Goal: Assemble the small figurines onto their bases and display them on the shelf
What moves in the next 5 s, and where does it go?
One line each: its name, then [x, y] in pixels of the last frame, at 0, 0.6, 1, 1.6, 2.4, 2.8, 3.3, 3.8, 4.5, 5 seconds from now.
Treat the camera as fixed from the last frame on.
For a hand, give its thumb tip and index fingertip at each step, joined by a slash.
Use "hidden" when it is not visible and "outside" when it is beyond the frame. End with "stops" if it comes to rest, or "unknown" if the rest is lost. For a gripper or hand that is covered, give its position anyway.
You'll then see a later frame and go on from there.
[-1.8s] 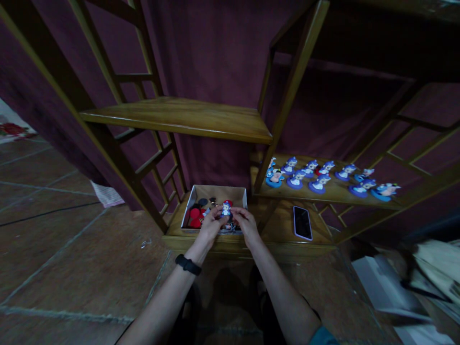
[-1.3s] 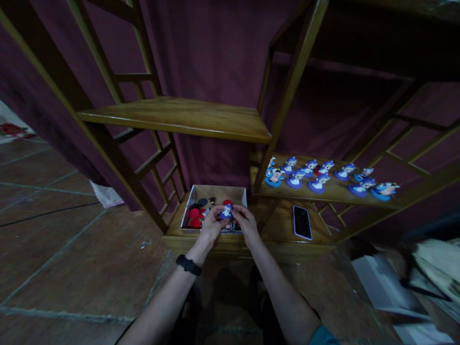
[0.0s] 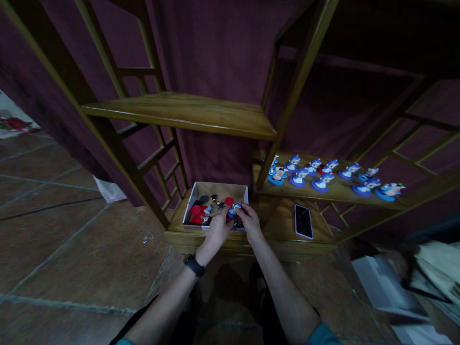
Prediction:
purple and white figurine on purple base: [233, 211] [235, 210] [238, 211] [236, 213] [252, 228] [355, 202] [344, 180] [344, 178] [343, 184] [343, 184]
left hand: [233, 220]/[234, 207] [227, 222]/[233, 208] [230, 223]/[236, 210] [230, 224]/[236, 211] [244, 230]/[245, 220] [241, 227]/[241, 220] [242, 227]/[241, 222] [243, 228]/[243, 223] [240, 226]/[239, 221] [243, 228]/[241, 223]
right hand: [238, 209]/[236, 204] [235, 212]/[234, 204] [237, 215]/[236, 205] [235, 216]/[235, 207] [256, 227]/[255, 219] [366, 206]/[359, 193] [346, 181]/[343, 171] [336, 188]/[342, 171] [381, 192]/[392, 180] [362, 189]/[369, 178]

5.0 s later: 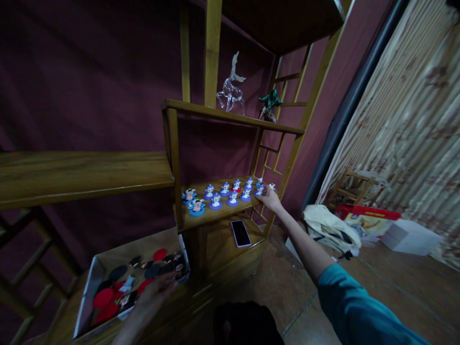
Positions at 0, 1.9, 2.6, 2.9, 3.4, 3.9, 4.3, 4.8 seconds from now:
black-haired doll figurine: hidden hidden [181, 271] [181, 271] [181, 271] [180, 268] [179, 266] [161, 258]
left hand: [179, 281]/[179, 275] [172, 280]/[171, 274] [83, 298]/[78, 293] [59, 308]/[53, 303] [65, 304]/[56, 299] [64, 304]/[56, 299] [70, 300]/[62, 296] [100, 300]/[99, 287]
right hand: [258, 196]/[259, 188] [251, 205]/[254, 192] [178, 270]/[173, 266] [173, 258]/[166, 261] [179, 266]/[173, 268] [174, 269]/[170, 269] [176, 274]/[171, 272] [154, 262]/[158, 255]

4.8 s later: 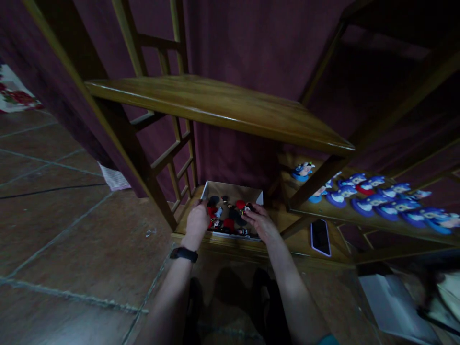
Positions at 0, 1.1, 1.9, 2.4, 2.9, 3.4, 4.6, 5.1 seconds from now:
round red base: [210, 211] hidden [238, 215] stops

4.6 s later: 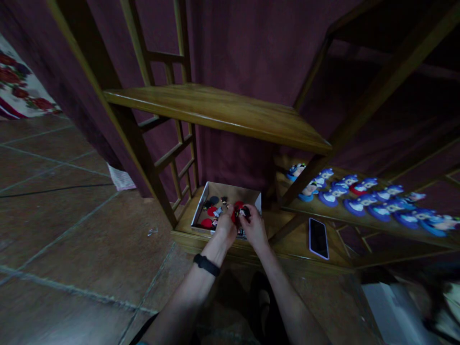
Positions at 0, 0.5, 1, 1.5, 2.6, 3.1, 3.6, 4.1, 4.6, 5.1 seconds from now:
black-haired doll figurine: [243, 213] [243, 213] [243, 211] [243, 209] [242, 207] [240, 209] [249, 217] [249, 216] [259, 213] [260, 211]
round red base: [233, 217] [234, 217] [235, 214] [238, 213] [243, 217] [245, 222] [247, 227] [242, 224] [216, 213] [211, 215]
left hand: [232, 205]/[237, 205] [232, 205]/[237, 205] [231, 203]/[239, 204] [234, 208]/[240, 207] [246, 218]/[243, 205] [248, 224]/[243, 209] [248, 228]/[245, 216] [242, 229]/[244, 220] [216, 213]/[217, 200] [231, 215]/[233, 209]
right hand: [241, 216]/[243, 206] [241, 216]/[243, 207] [241, 216]/[242, 205] [245, 213]/[246, 200] [245, 216]/[245, 206] [248, 217]/[245, 208] [245, 223]/[245, 214] [244, 220]/[246, 215] [252, 215]/[255, 210] [254, 212]/[257, 208]

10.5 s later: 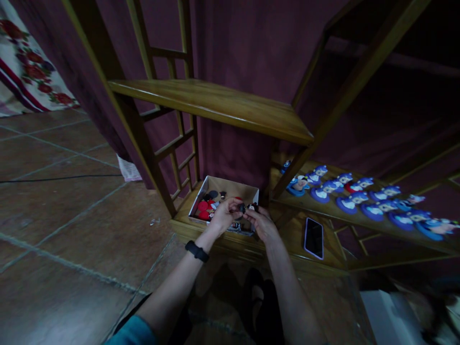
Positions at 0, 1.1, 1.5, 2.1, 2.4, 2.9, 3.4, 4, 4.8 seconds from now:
black-haired doll figurine: [252, 208] [248, 211] [246, 212] [243, 213] [239, 204] [237, 201] [224, 196] [189, 60] [304, 76]
round black base: [241, 208] [241, 213] [242, 214] [239, 215] [238, 211] [238, 211] [229, 205] [206, 103] [296, 95]
left hand: [244, 215]/[244, 205] [237, 220]/[249, 206] [236, 220]/[246, 213] [235, 218]/[243, 208] [241, 214]/[239, 208] [242, 212]/[239, 202] [233, 207]/[228, 196] [215, 116]/[196, 83] [314, 107]/[297, 86]

